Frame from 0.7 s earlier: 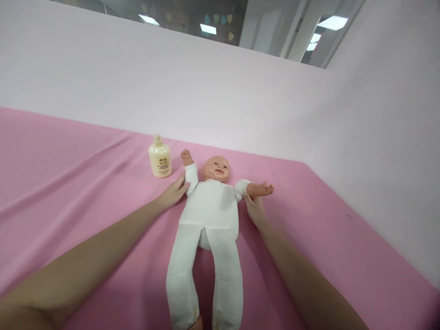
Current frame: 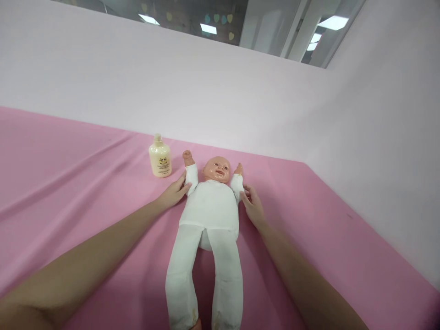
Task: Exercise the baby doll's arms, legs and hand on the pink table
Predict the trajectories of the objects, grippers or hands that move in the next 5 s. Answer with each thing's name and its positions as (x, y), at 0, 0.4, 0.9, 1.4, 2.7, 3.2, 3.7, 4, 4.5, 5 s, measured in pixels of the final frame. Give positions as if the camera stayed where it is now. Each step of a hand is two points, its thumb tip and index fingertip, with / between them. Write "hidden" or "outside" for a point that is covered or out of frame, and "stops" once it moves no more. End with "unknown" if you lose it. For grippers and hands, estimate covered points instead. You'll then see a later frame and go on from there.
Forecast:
left hand: (191, 182)/(188, 166) (194, 187)/(189, 168) (191, 185)/(189, 169) (191, 185)/(189, 171) (191, 186)/(190, 178) (191, 187)/(190, 176) (191, 186)/(187, 170) (192, 188)/(191, 175) (189, 192)/(185, 191) (189, 192)/(184, 194)
right hand: (241, 191)/(240, 185) (238, 192)/(238, 179) (236, 193)/(237, 179) (235, 194)/(236, 180) (237, 199)/(236, 181) (237, 198)/(237, 182) (238, 197)/(242, 181) (238, 199)/(240, 182) (239, 198)/(244, 202) unknown

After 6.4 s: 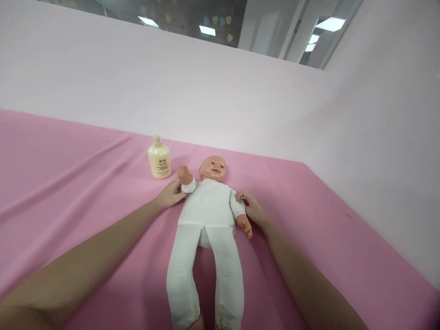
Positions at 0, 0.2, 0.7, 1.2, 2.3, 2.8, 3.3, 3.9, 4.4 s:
right hand: (239, 204)/(237, 200) (238, 205)/(233, 197) (243, 193)/(240, 187) unknown

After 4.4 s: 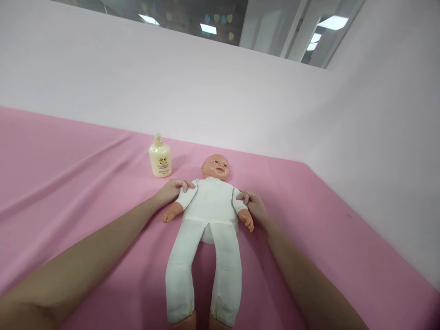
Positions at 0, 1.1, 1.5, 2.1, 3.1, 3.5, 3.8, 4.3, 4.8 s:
left hand: (190, 190)/(184, 192) (192, 183)/(194, 179) (191, 182)/(187, 169) (190, 181)/(193, 178) (190, 182)/(188, 190) (192, 185)/(193, 179) (191, 188)/(188, 185) (188, 192)/(187, 188) (191, 183)/(189, 177)
right hand: (244, 202)/(246, 204) (244, 195)/(241, 191) (244, 190)/(246, 186) (243, 191)/(242, 181) (240, 193)/(243, 180) (241, 194)/(247, 177) (244, 199)/(244, 197) (244, 202)/(241, 202) (244, 192)/(240, 192)

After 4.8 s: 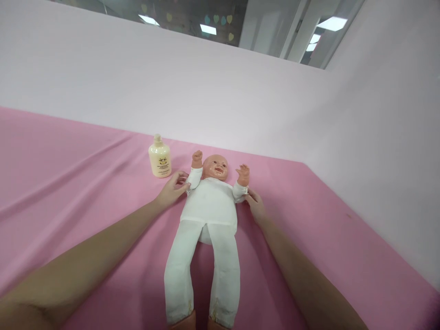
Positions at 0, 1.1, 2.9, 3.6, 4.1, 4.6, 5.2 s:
left hand: (190, 183)/(188, 178) (194, 193)/(196, 186) (173, 170)/(171, 167) (175, 169)/(175, 167) (197, 189)/(196, 176) (200, 197)/(204, 182) (200, 197)/(208, 188)
right hand: (243, 193)/(239, 193) (239, 202)/(241, 202) (242, 239)/(226, 242) outside/(220, 304) (257, 252)/(236, 273) (259, 238)/(234, 251) (246, 240)/(232, 247)

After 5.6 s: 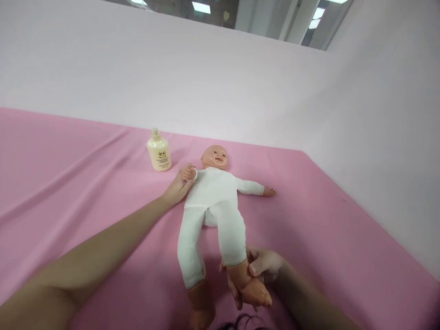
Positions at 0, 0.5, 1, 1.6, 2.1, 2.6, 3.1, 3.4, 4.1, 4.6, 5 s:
left hand: (194, 178)/(193, 166) (188, 172)/(186, 168) (194, 181)/(198, 169) (196, 184)/(204, 176) (180, 165)/(180, 164) (181, 167)/(182, 164) (190, 175)/(191, 169) (195, 182)/(198, 172) (198, 188)/(206, 177) (196, 183)/(200, 172) (184, 170)/(184, 169)
right hand: (254, 268)/(222, 271) (269, 305)/(228, 290) (248, 242)/(235, 259) (239, 221)/(229, 237) (258, 286)/(223, 282) (285, 310)/(212, 270) (273, 260)/(235, 249) (273, 226)/(255, 235) (255, 212)/(242, 217) (267, 235)/(240, 237) (276, 283)/(227, 275)

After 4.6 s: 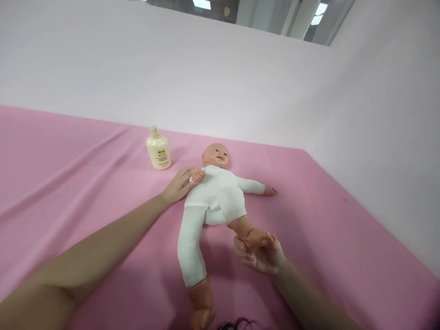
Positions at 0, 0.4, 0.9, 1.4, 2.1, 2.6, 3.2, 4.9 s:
left hand: (196, 181)/(201, 170) (184, 168)/(184, 167) (193, 177)/(197, 168) (195, 182)/(207, 179) (185, 167)/(185, 163) (193, 176)/(185, 163) (195, 181)/(206, 174) unknown
right hand: (270, 235)/(241, 236) (279, 283)/(228, 275) (259, 229)/(235, 243) (242, 222)/(235, 238) unknown

